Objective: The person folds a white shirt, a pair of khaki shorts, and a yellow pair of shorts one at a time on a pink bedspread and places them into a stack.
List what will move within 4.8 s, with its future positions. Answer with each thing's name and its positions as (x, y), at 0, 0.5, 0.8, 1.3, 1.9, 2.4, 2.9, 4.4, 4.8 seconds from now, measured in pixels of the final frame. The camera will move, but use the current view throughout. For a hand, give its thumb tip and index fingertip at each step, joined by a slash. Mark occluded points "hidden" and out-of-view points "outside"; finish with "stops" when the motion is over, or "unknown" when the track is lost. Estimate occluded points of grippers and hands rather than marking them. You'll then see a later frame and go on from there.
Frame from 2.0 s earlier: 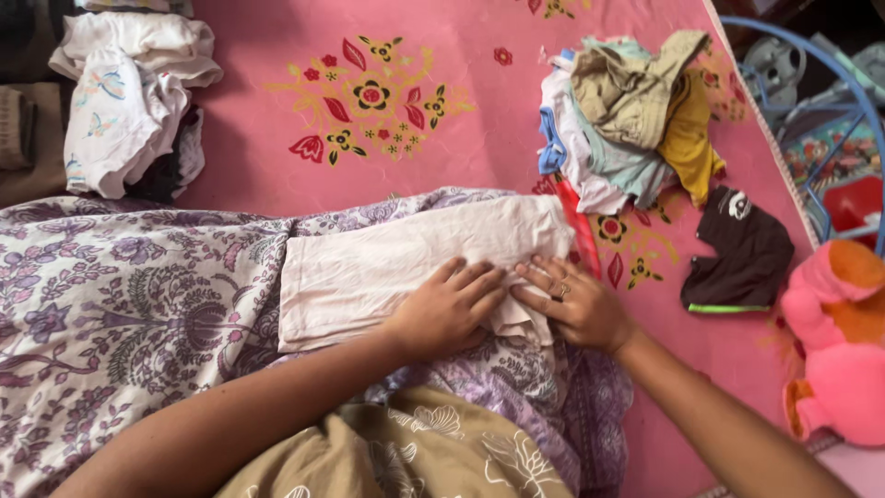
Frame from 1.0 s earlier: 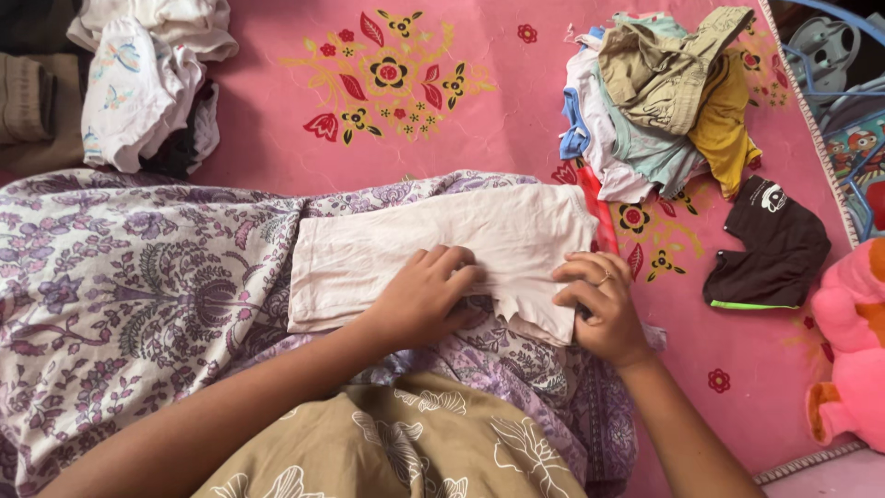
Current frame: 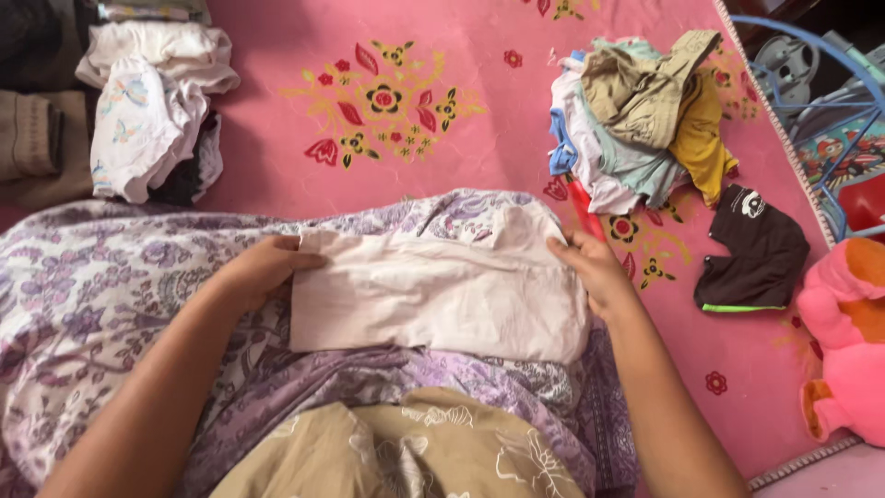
white shirt: (440, 290) (446, 297) (455, 297) (446, 310) (421, 286) (461, 289) (453, 284) (449, 282) (549, 300)
left hand: (325, 257)/(326, 254) (412, 246)/(398, 216) (504, 250)/(487, 234) (490, 276)/(502, 260) (535, 356)/(543, 302) (547, 370)/(549, 282) (544, 373)/(542, 301) (506, 309)/(506, 286) (535, 292)/(557, 285)
right hand: (555, 243)/(549, 236) (553, 274)/(556, 243) (557, 267)/(559, 242) (556, 287)/(561, 263) (594, 286)/(585, 276) (623, 302)/(626, 278) (615, 305)/(619, 271) (528, 320)/(544, 291) (594, 321)/(622, 286)

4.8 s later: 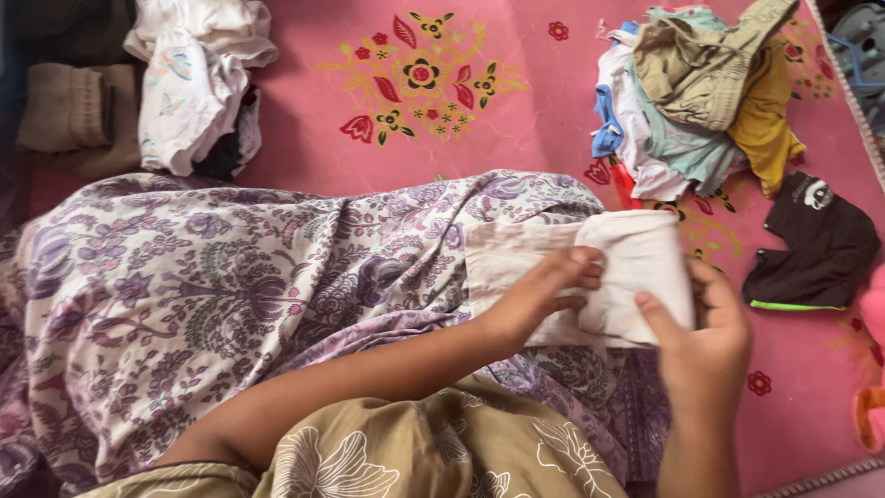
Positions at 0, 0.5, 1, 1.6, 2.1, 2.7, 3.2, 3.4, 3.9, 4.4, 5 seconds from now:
white shirt: (588, 274) (522, 271) (510, 270) (524, 275) (455, 199) (323, 11) outside outside outside outside outside
left hand: (575, 264)/(595, 259) (470, 231)/(539, 244) (487, 258)/(508, 260) (495, 265)/(488, 271) (508, 308)/(502, 246) outside outside/(101, 8) (84, 3)/(108, 12) (127, 16)/(148, 30) (170, 30)/(192, 46) (407, 147)/(415, 171)
right hand: (635, 295)/(666, 259) (498, 317)/(541, 240) (461, 339)/(472, 270) (469, 338)/(494, 268) (554, 215)/(510, 222) outside outside outside outside (439, 39)/(455, 49) (705, 150)/(710, 160)

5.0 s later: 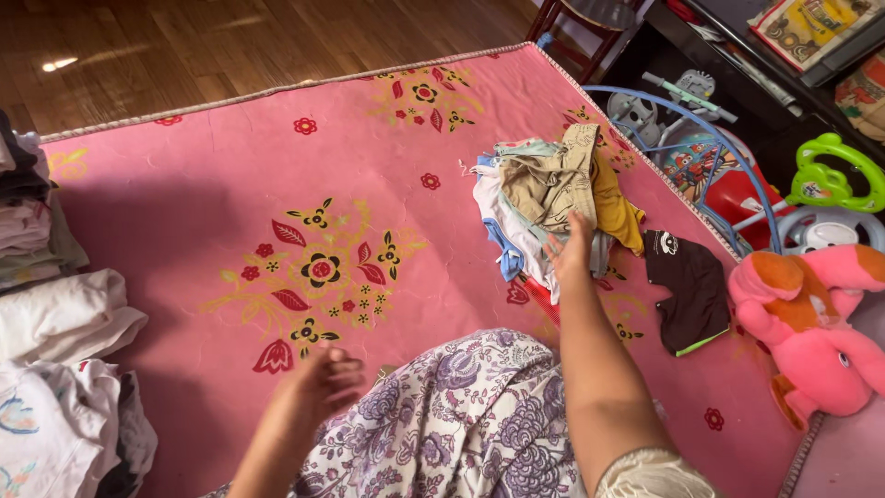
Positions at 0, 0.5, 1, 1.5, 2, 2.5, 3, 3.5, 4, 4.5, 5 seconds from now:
khaki shorts: (550, 183) (537, 153) (295, 372) (248, 358) (214, 369) (252, 398) (256, 347) (264, 324) (258, 329) (282, 432) outside
left hand: (324, 344)/(343, 363) (288, 338)/(306, 347) (207, 350)/(135, 294) (144, 382)/(159, 357) (63, 379)/(73, 368) (85, 392)/(108, 393) (210, 364)/(177, 351) (253, 400)/(235, 374) (142, 416)/(134, 411) outside outside
right hand: (571, 214)/(574, 216) (596, 156)/(559, 155) (481, 254)/(415, 292) (345, 286)/(338, 249) (288, 300)/(296, 269) (303, 261)/(302, 250) (291, 332)/(282, 295) (358, 316)/(339, 311) (364, 292)/(354, 282) (426, 350)/(403, 346) (479, 452)/(464, 439)

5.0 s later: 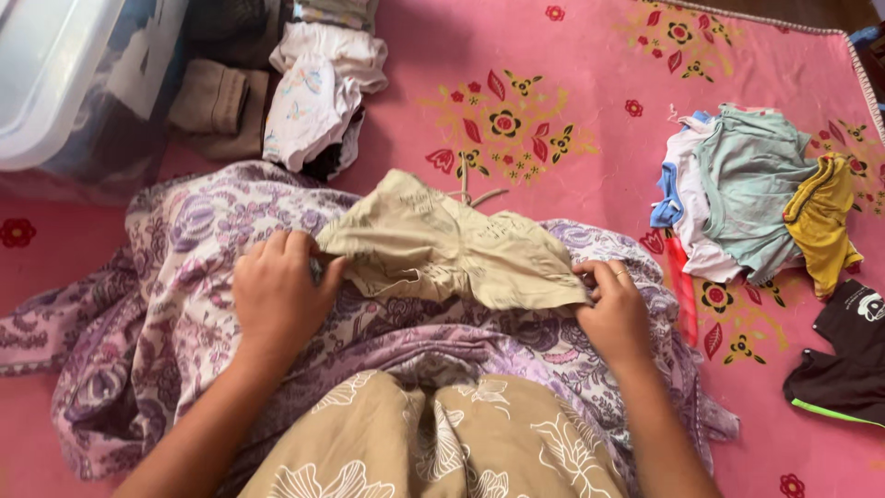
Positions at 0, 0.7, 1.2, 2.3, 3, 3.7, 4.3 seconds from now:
khaki shorts: (449, 252) (447, 254) (435, 269) (442, 265) (467, 273) (444, 284) (449, 294)
left hand: (338, 261)/(308, 250) (328, 227)/(311, 220) (298, 263)/(282, 261) (485, 344)/(484, 333) (423, 265)/(409, 230) (408, 219)/(372, 192) (410, 227)/(371, 203)
right hand: (577, 290)/(575, 268) (460, 320)/(456, 271) (449, 381)/(429, 341) (598, 279)/(599, 265) (611, 295)/(605, 272) (462, 174)/(470, 194) (516, 196)/(453, 205)

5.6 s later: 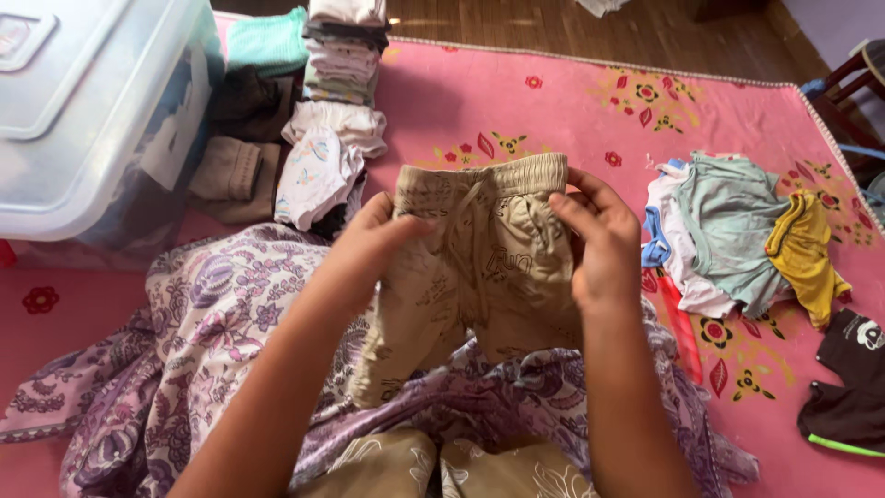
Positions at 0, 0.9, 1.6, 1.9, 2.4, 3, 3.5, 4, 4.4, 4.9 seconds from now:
khaki shorts: (473, 263) (522, 233) (500, 248) (512, 270) (497, 301) (457, 315) (474, 291) (454, 312) (454, 324) (433, 324)
left hand: (423, 223)/(422, 209) (504, 280)/(466, 209) (460, 214)/(471, 182) (453, 250)/(448, 211) (393, 265)/(390, 219) (419, 310)/(392, 282) (321, 307)/(330, 297) (272, 277)/(284, 283) (450, 329)/(436, 254) (375, 323)/(390, 288)
right hand: (551, 204)/(553, 179) (520, 284)/(563, 237) (537, 250)/(595, 195) (603, 231)/(615, 212) (623, 265)/(625, 244) (494, 284)/(504, 254) (620, 252)/(637, 239) (610, 267)/(625, 258) (483, 287)/(496, 257) (513, 257)/(484, 215)

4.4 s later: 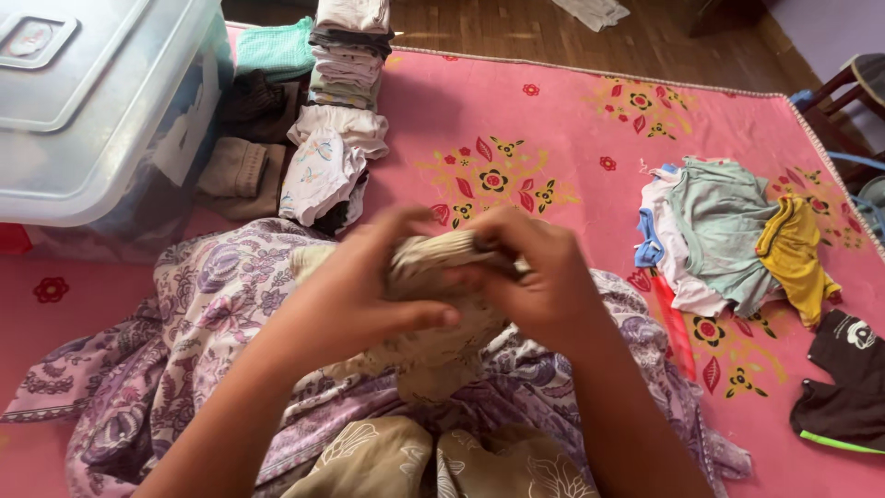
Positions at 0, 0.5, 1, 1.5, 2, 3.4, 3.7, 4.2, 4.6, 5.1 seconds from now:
khaki shorts: (440, 304) (422, 308) (419, 251) (478, 225) (464, 276) (475, 276) (473, 271) (470, 315) (536, 265) (529, 293)
left hand: (435, 308)/(425, 241) (365, 301)/(380, 269) (321, 238)/(322, 211) (459, 257)/(427, 223) (368, 283)/(372, 234) (482, 353)/(492, 249) (509, 366)/(507, 267) (397, 225)/(416, 209) (500, 275)/(506, 233) (549, 285)/(543, 263)
right hand: (467, 270)/(479, 243) (500, 248)/(475, 211) (532, 205)/(528, 194) (491, 254)/(541, 238) (578, 282)/(599, 217) (545, 216)/(541, 203) (563, 214)/(553, 201) (550, 208)/(556, 175) (585, 214)/(589, 186) (597, 273)/(635, 177)

